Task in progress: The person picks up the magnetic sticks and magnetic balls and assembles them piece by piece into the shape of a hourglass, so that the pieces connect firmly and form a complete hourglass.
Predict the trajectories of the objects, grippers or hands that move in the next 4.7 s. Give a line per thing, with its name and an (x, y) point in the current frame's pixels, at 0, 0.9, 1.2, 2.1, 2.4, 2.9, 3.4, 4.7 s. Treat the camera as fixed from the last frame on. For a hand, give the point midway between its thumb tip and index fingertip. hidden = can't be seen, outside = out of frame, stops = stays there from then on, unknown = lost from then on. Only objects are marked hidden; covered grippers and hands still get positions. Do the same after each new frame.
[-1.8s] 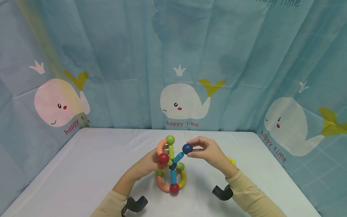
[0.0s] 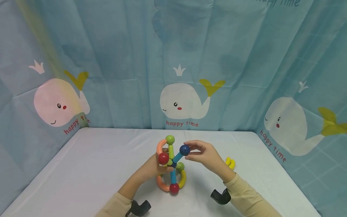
yellow curved magnetic stick: (232, 165) (232, 165) (232, 165) (230, 167) (229, 167) (227, 161) (207, 144) (189, 139)
right hand: (182, 152) (208, 144) (225, 149) (232, 165) (229, 165) (225, 158) (203, 142) (185, 137)

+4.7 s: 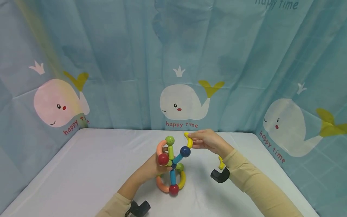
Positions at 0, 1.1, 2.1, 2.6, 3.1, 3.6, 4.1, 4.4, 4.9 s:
yellow curved magnetic stick: (189, 140) (187, 141) (184, 144) (185, 144) (185, 145) (184, 143) (186, 144) (185, 143) (182, 142)
left hand: (167, 157) (165, 141) (166, 140) (166, 140) (161, 143) (158, 157) (158, 165) (155, 172) (154, 177)
right hand: (185, 137) (182, 138) (179, 142) (180, 142) (180, 143) (184, 152) (187, 165) (184, 173) (183, 169)

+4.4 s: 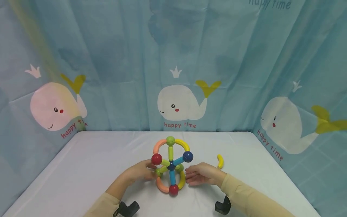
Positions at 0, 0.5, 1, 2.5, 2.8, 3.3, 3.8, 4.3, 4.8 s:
yellow curved magnetic stick: (221, 161) (221, 161) (221, 161) (209, 165) (203, 171) (186, 171) (178, 169) stops
left hand: (154, 173) (153, 178) (155, 171) (157, 142) (155, 150) (154, 161) (155, 163) (156, 165) (157, 169)
right hand: (183, 173) (182, 170) (214, 154) (206, 165) (198, 170) (184, 169) (177, 168) (175, 166) (177, 164)

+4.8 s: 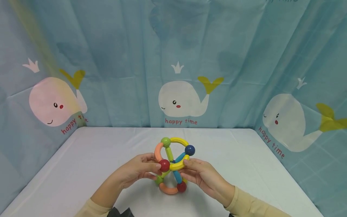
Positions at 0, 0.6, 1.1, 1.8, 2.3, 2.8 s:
left hand: (159, 166) (159, 167) (159, 167) (156, 162) (152, 178) unknown
right hand: (178, 161) (188, 155) (187, 155) (187, 155) (182, 182) unknown

